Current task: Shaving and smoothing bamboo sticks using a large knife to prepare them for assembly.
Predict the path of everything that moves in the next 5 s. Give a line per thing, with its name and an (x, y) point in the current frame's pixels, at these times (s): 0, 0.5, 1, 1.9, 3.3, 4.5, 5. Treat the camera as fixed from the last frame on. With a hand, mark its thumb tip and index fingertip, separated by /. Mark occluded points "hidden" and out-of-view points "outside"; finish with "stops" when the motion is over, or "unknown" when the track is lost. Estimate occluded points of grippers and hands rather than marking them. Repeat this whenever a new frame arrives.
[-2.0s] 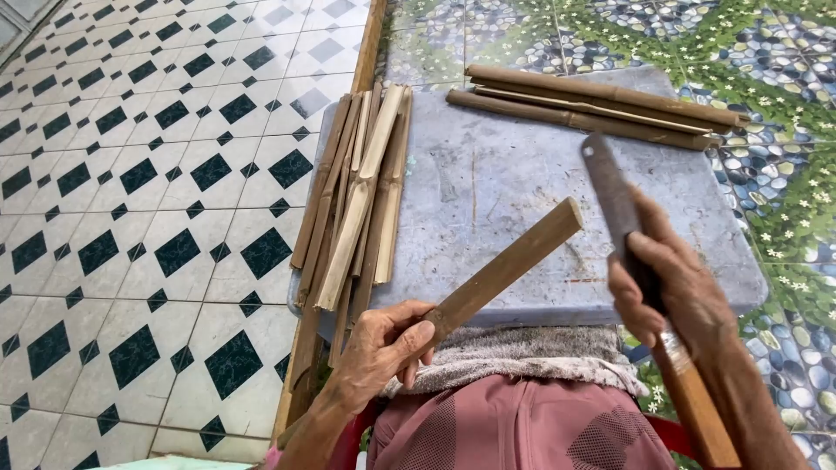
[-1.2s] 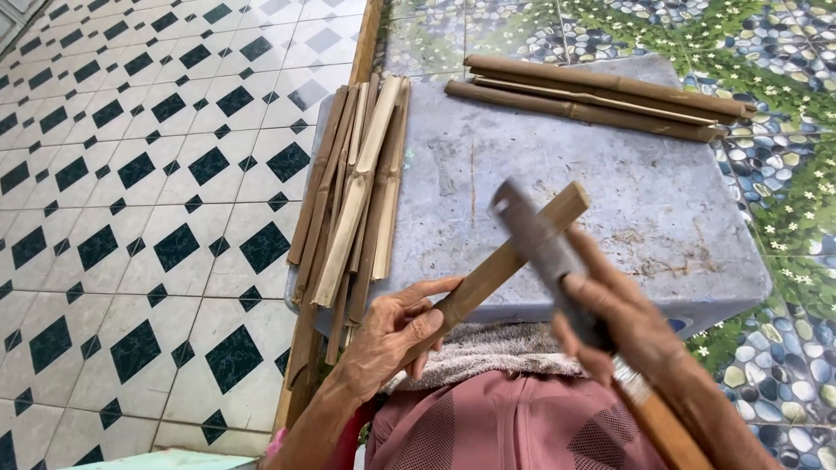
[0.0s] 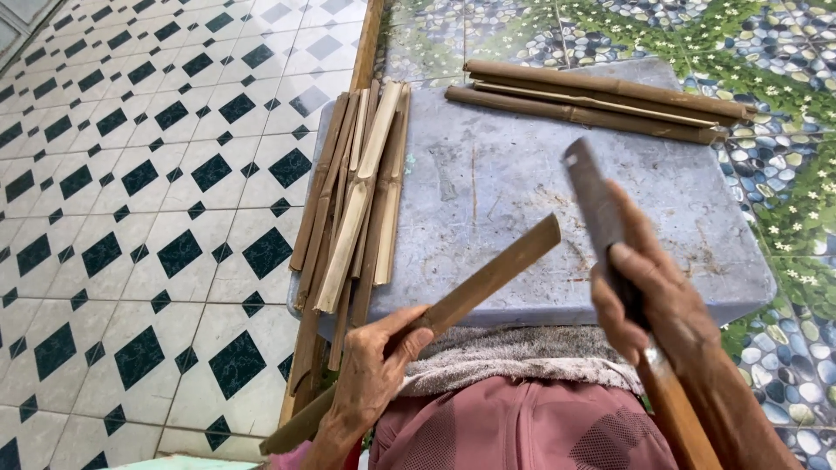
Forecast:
large knife with wooden handle: (631, 298) (635, 294) (595, 325) (724, 264) (606, 303) (571, 321) (701, 279)
split bamboo strip: (425, 326) (417, 308) (415, 224) (557, 259) (527, 221) (533, 222) (482, 276)
left hand: (431, 331)/(428, 303) (411, 324)/(416, 297) (379, 233)/(379, 214) (416, 291)/(503, 276) (453, 268)/(450, 242) (454, 281)/(453, 249) (425, 323)/(417, 285)
right hand: (620, 256)/(613, 186) (618, 247)/(605, 203) (579, 296)/(547, 281) (721, 232)/(689, 151) (589, 269)/(579, 207) (558, 291)/(550, 222) (687, 232)/(679, 159)

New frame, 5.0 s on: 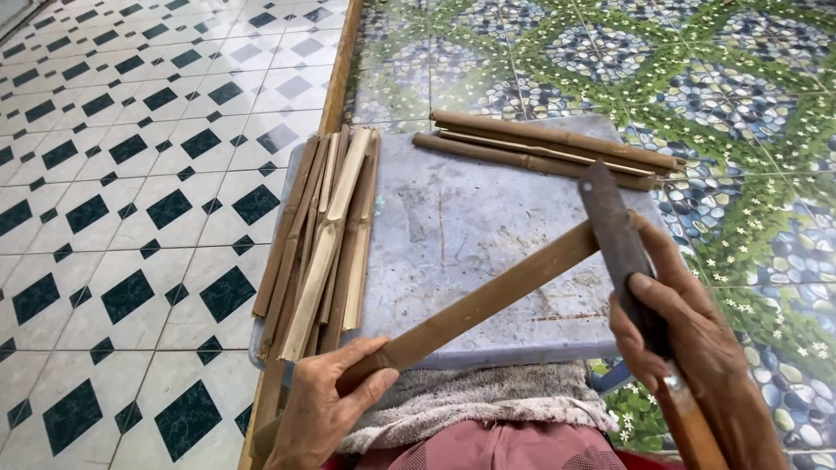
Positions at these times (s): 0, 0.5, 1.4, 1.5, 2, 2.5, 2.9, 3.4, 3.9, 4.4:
large knife with wooden handle: (649, 326) (666, 315) (573, 375) (584, 363) (596, 362) (588, 358) (566, 386) (550, 373) (620, 327) (508, 405)
split bamboo strip: (451, 322) (439, 337) (438, 348) (435, 350) (431, 312) (434, 337) (435, 330) (442, 340) (414, 356) (442, 328)
left hand: (395, 374)/(387, 333) (384, 389)/(378, 355) (405, 392)/(418, 354) (398, 398)/(412, 358) (409, 390)/(404, 328) (409, 393)/(411, 338) (407, 375)/(430, 372) (420, 382)/(428, 366) (393, 395)/(404, 385) (420, 365)/(431, 356)
right hand: (634, 283)/(622, 215) (657, 263)/(656, 201) (549, 333)/(532, 265) (567, 331)/(564, 253) (571, 315)/(558, 251) (568, 320)/(554, 256) (542, 341)/(530, 277) (531, 340)/(524, 280) (610, 287)/(592, 252) (481, 375)/(462, 321)

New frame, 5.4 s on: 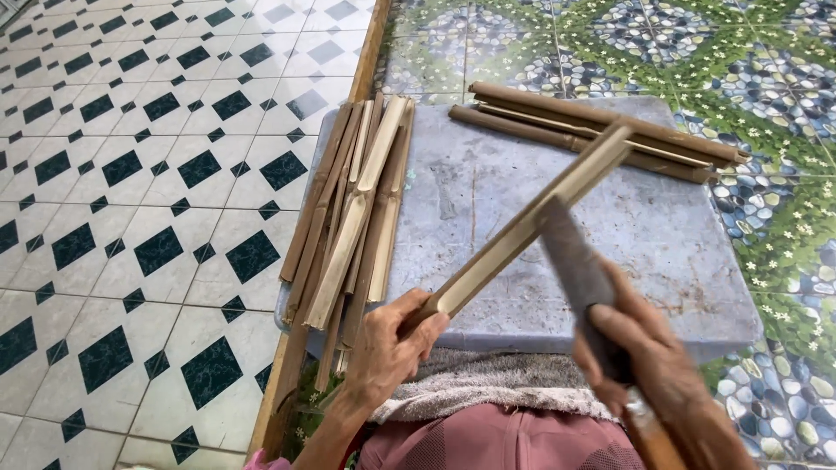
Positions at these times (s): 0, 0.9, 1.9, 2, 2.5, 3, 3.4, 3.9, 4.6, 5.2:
large knife with wooden handle: (609, 350) (580, 359) (611, 350) (602, 352) (567, 394) (606, 378) (688, 346) (575, 396) (654, 357) (580, 392)
split bamboo strip: (470, 278) (501, 290) (502, 297) (499, 296) (531, 290) (534, 292) (504, 313) (513, 301) (478, 326) (495, 311)
left hand: (443, 319)/(442, 313) (454, 334)/(452, 326) (449, 342)/(440, 317) (453, 337)/(437, 304) (462, 346)/(449, 313) (452, 352)/(440, 318) (412, 377)/(403, 339) (476, 344)/(456, 319) (449, 367)/(434, 343) (466, 352)/(448, 335)
right hand: (596, 317)/(605, 246) (561, 323)/(548, 276) (584, 296)/(589, 285) (579, 300)/(575, 254) (539, 353)/(535, 288) (573, 334)/(561, 287) (670, 294)/(650, 267) (552, 366)/(547, 292) (630, 310)/(611, 258) (552, 355)/(539, 290)

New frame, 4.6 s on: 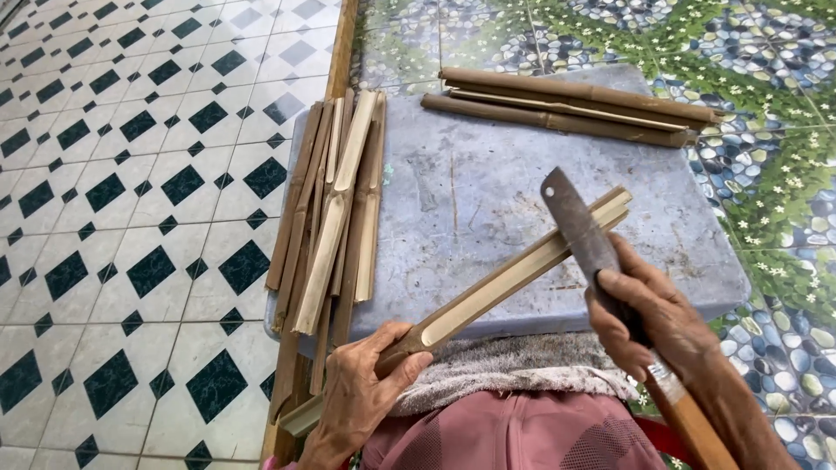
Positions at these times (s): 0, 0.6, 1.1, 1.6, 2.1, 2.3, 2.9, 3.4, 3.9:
large knife with wooden handle: (631, 326) (562, 368) (640, 307) (611, 334) (533, 391) (548, 372) (561, 374) (538, 394) (546, 382)
split bamboo strip: (457, 313) (474, 297) (452, 317) (492, 277) (478, 290) (478, 293) stops
left hand: (431, 357)/(415, 335) (446, 341)/(430, 325) (423, 360)/(411, 344) (431, 335)/(420, 324) (425, 329)/(427, 329) (433, 335)/(431, 331) (428, 340)/(424, 336) (431, 327)/(427, 323) (429, 332)/(432, 329)
right hand: (604, 281)/(583, 230) (530, 334)/(517, 271) (614, 254)/(600, 223) (599, 270)/(581, 238) (487, 333)/(477, 319) (509, 321)/(490, 313) (513, 312)/(506, 326) (495, 341)/(473, 331) (501, 329)/(496, 319)

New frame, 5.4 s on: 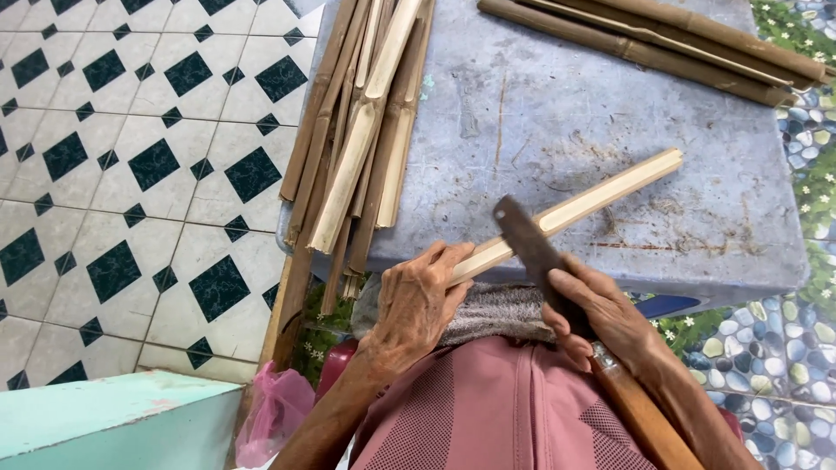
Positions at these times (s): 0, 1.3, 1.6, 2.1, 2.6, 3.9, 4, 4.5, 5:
large knife with wooden handle: (588, 336) (599, 328) (595, 328) (598, 322) (598, 325) (600, 338) (570, 348) (600, 339) (606, 336)
split bamboo strip: (509, 243) (506, 243) (505, 243) (509, 244) (510, 245) (556, 221) (550, 224) (574, 226) (571, 227)
left hand: (466, 283)/(469, 244) (466, 279)/(470, 257) (461, 280)/(466, 258) (464, 277)/(468, 258) (461, 282)/(469, 257) (481, 286)/(475, 239) (485, 286)/(474, 250) (493, 299)/(485, 245) (492, 300)/(485, 248)
right hand: (551, 277)/(547, 273) (570, 274)/(552, 263) (564, 273)/(535, 263) (563, 267)/(546, 257) (566, 268)/(545, 259) (569, 284)/(571, 224) (540, 303)/(528, 239) (572, 289)/(544, 244) (578, 286)/(550, 249)

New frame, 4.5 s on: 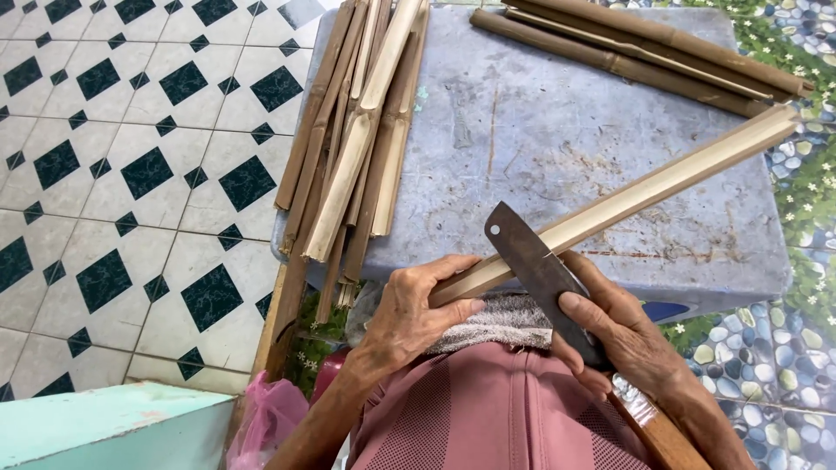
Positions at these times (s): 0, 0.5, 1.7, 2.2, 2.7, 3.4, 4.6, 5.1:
large knife with wooden handle: (588, 346) (594, 343) (736, 299) (740, 293) (586, 346) (636, 327) (616, 325) (615, 333)
split bamboo strip: (562, 235) (559, 236) (517, 249) (491, 244) (573, 206) (564, 221) (554, 213) (565, 232)
left hand: (484, 307)/(476, 254) (483, 308)/(476, 257) (431, 316)/(426, 269) (433, 311)/(433, 258) (483, 293)/(494, 240) (467, 283)/(472, 247) (462, 270)/(467, 296) (458, 284)/(462, 313)
right hand: (560, 297)/(533, 253) (566, 294)/(539, 258) (731, 215)/(705, 180) (744, 216)/(709, 187) (567, 302)/(567, 217) (615, 274)/(597, 205) (599, 262)/(579, 203) (596, 276)/(608, 231)

